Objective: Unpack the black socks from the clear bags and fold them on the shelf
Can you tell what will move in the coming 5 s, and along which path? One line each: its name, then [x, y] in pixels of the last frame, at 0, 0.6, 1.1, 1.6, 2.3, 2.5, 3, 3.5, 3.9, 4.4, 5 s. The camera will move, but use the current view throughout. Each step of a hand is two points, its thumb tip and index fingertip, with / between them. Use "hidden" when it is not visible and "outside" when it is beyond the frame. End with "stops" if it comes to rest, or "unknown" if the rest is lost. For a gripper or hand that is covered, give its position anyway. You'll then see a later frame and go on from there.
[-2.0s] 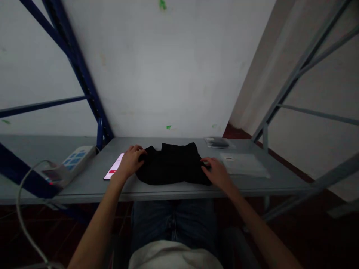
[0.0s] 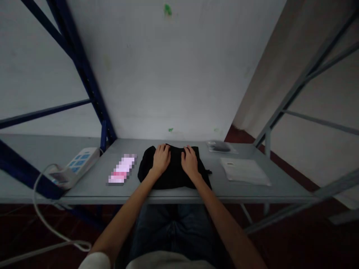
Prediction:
black sock: [177, 158] [178, 154] [176, 161] [179, 167] stops
black sock: [220, 146] [220, 146] [220, 146] [220, 146] [220, 146] [220, 146] [220, 146] [221, 149] [184, 162] [189, 165] [184, 161]
clear plastic bag: [221, 147] [221, 147] [221, 147] [221, 147] [221, 147] [221, 147] [221, 147] [221, 149] [186, 161] [189, 166] [183, 159]
left hand: [170, 152]/[171, 149] [171, 154]/[170, 147] [172, 156]/[171, 148] [172, 157]/[171, 149] [176, 173]/[174, 160] [174, 179]/[173, 165] [174, 179]/[173, 165] [174, 179]/[173, 165] [168, 167]/[171, 160] [171, 170]/[174, 168] [166, 164]/[170, 161]
right hand: [184, 153]/[183, 147] [183, 157]/[185, 149] [180, 159]/[185, 151] [184, 160]/[187, 152] [185, 166]/[184, 157] [185, 177]/[184, 165] [205, 156]/[206, 146] [213, 147]/[209, 143] [178, 164]/[173, 158] [172, 174]/[169, 173] [199, 158]/[198, 158]

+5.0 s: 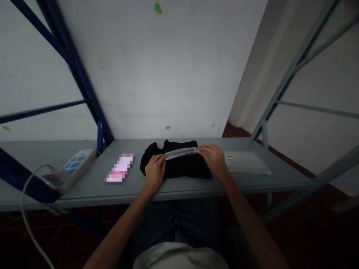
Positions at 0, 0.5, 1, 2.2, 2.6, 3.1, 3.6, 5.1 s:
black sock: [183, 155] [183, 158] [184, 162] [188, 153] [178, 154] [180, 163] stops
clear plastic bag: [182, 152] [181, 155] [177, 156] [164, 146] [165, 143] [174, 153] [175, 149] [192, 150]
left hand: [165, 159]/[169, 156] [167, 159]/[170, 155] [172, 163]/[175, 157] [147, 154]/[147, 152] [146, 153]/[144, 152] [157, 155]/[157, 153] [156, 155]/[157, 148] [172, 163]/[173, 163]
right hand: [199, 151]/[197, 151] [194, 156]/[189, 157] [187, 164]/[183, 155] [201, 152]/[202, 144] [192, 151]/[188, 144] [199, 157]/[197, 149] [193, 155]/[192, 152] [217, 150]/[212, 146]

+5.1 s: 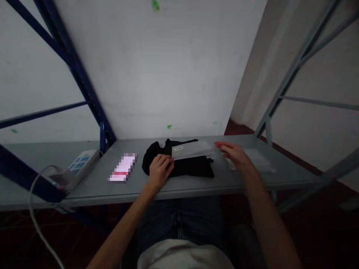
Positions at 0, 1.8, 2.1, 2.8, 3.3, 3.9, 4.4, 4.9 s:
clear plastic bag: [194, 149] [246, 158] [245, 158] [247, 160] stops
left hand: [174, 162]/[175, 162] [174, 162]/[175, 159] [174, 163]/[176, 160] [176, 166]/[174, 155] stops
right hand: [219, 148]/[214, 144] [249, 174]/[237, 162] [241, 167]/[237, 157] [193, 170]/[196, 158] [187, 164]/[195, 148] [194, 154]/[190, 147] [199, 159]/[199, 149] [197, 153]/[201, 147]

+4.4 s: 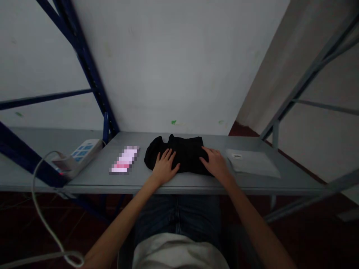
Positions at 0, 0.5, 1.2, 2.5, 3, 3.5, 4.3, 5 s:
black sock: [187, 153] [187, 153] [183, 154] [180, 156] stops
right hand: [202, 157]/[202, 147] [200, 151]/[205, 145] [177, 146]/[177, 137] [202, 155]/[204, 148] [205, 149]/[204, 145] [206, 154]/[208, 148] [213, 164]/[212, 160] [211, 166]/[207, 162]

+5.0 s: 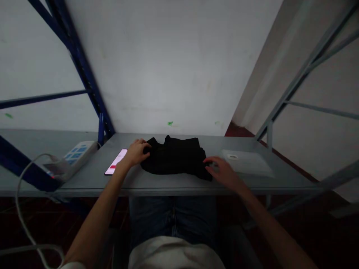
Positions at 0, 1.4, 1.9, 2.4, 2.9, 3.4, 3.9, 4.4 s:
black sock: [177, 158] [180, 148] [180, 150] stops
left hand: [148, 153]/[151, 148] [164, 137]/[166, 136] [173, 145]/[173, 141] [169, 148]/[168, 141] stops
right hand: [207, 167]/[203, 162] [195, 136]/[193, 135] [178, 140]/[176, 136] [180, 150]/[183, 143] [183, 150]/[187, 143] stops

